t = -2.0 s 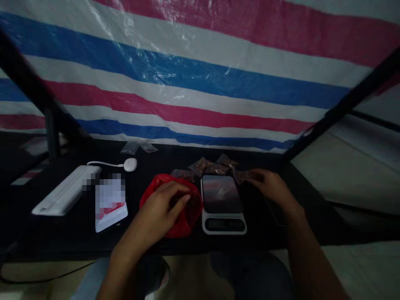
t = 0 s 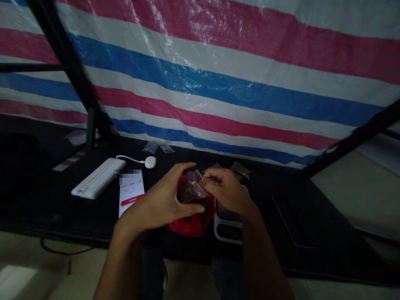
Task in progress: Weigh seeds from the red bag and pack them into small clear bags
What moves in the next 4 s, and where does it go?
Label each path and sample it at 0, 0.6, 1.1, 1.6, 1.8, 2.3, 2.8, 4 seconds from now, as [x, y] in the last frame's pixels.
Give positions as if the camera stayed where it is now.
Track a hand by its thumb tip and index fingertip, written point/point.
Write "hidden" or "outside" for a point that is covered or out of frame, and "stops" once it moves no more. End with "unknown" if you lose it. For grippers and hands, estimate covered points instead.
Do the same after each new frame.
small clear zip bag: [194, 187] [185, 194] [185, 190] [189, 188] [190, 187] [237, 164] hidden [258, 185]
small clear zip bag: [197, 176] [197, 176] [197, 176] [197, 176] [197, 176] [197, 176] hidden [190, 183]
left hand: [204, 205]/[199, 169] [184, 200]/[187, 188] [182, 195]/[189, 178] [192, 191]/[197, 174] [193, 187]/[197, 171] [184, 179]/[174, 165] [195, 172]/[189, 182] [193, 182]/[189, 186]
right hand: [204, 184]/[204, 190] [189, 210]/[179, 185] [191, 204]/[184, 195] [188, 205]/[186, 191] [189, 202]/[186, 187] [234, 177]/[240, 157] [241, 171]/[237, 164] [201, 190]/[200, 183]

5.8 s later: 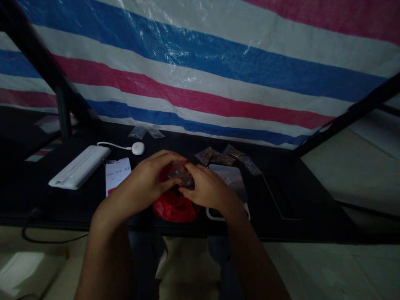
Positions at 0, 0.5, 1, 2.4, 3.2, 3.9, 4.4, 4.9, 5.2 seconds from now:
small clear zip bag: [180, 174] [180, 170] [188, 146] [192, 146] stops
small clear zip bag: [205, 155] [205, 155] [204, 157] [187, 162] [184, 178] [174, 172] [174, 169] [192, 141] [210, 148]
left hand: [178, 176]/[186, 163] [177, 169]/[187, 160] [190, 156]/[178, 133] [194, 162]/[188, 171] [179, 173]/[178, 169] [177, 175]/[178, 152] [180, 168]/[179, 149] [191, 158]/[181, 131] [189, 156]/[186, 144]
right hand: [181, 188]/[179, 171] [178, 186]/[178, 167] [206, 163]/[203, 157] [192, 164]/[190, 171] [180, 180]/[177, 164] [172, 192]/[171, 168] [169, 193]/[172, 155] [226, 156]/[220, 152] [226, 163]/[222, 160]

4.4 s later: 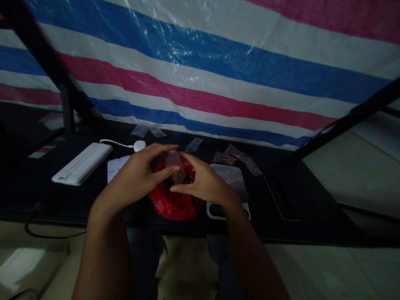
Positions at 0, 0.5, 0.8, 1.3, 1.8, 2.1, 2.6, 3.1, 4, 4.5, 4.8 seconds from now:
small clear zip bag: [176, 167] [194, 139] [213, 147] stops
small clear zip bag: [224, 158] [220, 158] [222, 157] [199, 155] [187, 168] [188, 168] [181, 166] [178, 172] [176, 170] stops
left hand: [181, 166]/[180, 147] [193, 157]/[182, 129] [190, 155]/[187, 142] [196, 152]/[191, 163] [192, 168]/[186, 170] [189, 168]/[185, 175] [180, 177]/[183, 162] [173, 174]/[177, 159] [180, 162]/[182, 152] stops
right hand: [170, 191]/[174, 153] [227, 155]/[221, 152] [227, 162]/[223, 160] [210, 159]/[204, 151] [184, 171]/[189, 175] [196, 167]/[197, 175] [197, 166]/[193, 166] [177, 190]/[174, 167] [169, 186]/[169, 155] stops

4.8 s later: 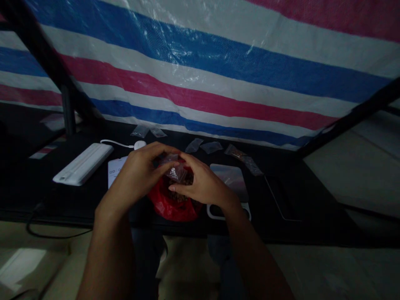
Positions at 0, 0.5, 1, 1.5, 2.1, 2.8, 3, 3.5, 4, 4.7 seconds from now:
small clear zip bag: [176, 169] [178, 156] [208, 153] [204, 157] stops
small clear zip bag: [235, 152] [235, 152] [234, 152] [233, 151] [235, 154] [197, 162] [192, 165] [186, 172] [187, 175] [174, 175]
left hand: [177, 161]/[180, 154] [178, 160]/[170, 142] [156, 205]/[170, 208] [169, 204]/[179, 200] [172, 206]/[185, 197] [188, 159]/[186, 169] [187, 167]/[184, 168] [192, 175]/[186, 182] [183, 179]/[176, 184] [170, 181]/[176, 162]
right hand: [170, 187]/[170, 153] [183, 174]/[182, 148] [214, 147]/[213, 139] [239, 151]/[236, 146] [238, 158]/[236, 152] [205, 168]/[196, 155] [199, 168]/[190, 158] [185, 179]/[188, 186] [197, 173]/[200, 182] [181, 189]/[174, 160]

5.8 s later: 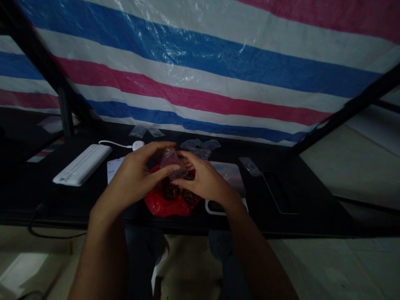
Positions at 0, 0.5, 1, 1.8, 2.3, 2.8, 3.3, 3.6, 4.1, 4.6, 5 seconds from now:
small clear zip bag: [173, 163] [192, 147] [220, 153] stops
pinch of brown seeds: hidden hidden hidden hidden hidden hidden [195, 173] [228, 169] stops
left hand: [180, 165]/[176, 145] [181, 174]/[181, 164] [172, 188]/[179, 173] [176, 188]/[181, 173] [177, 187]/[185, 173] [178, 183]/[183, 178] [177, 180]/[184, 178] [177, 180]/[182, 177] [176, 180]/[181, 179] [177, 178]/[184, 178] [180, 178]/[186, 177]
right hand: [174, 181]/[173, 152] [194, 162]/[199, 139] [178, 189]/[174, 180] [230, 167]/[222, 165] [229, 173]/[223, 168] [196, 178]/[194, 170] [197, 176]/[191, 175] [228, 167]/[222, 167] [230, 173]/[224, 167] [223, 167]/[217, 163] [221, 167]/[217, 168]

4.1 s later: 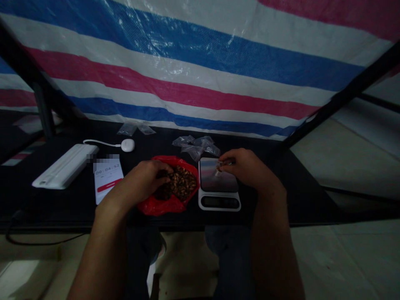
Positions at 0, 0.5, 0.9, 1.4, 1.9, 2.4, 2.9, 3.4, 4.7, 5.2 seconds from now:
left hand: [168, 178]/[173, 176] [169, 176]/[176, 175] [171, 176]/[177, 175] [173, 176]/[181, 174] [165, 181]/[171, 178] [169, 184]/[175, 175] [168, 182]/[175, 178] [169, 186]/[176, 174] [173, 182]/[176, 181] [180, 175]/[183, 175]
right hand: [221, 168]/[216, 163] [214, 163]/[209, 159] [213, 163]/[209, 164] [212, 155]/[205, 156] [176, 181]/[172, 181] [218, 164]/[214, 163] [221, 166]/[218, 164] unknown

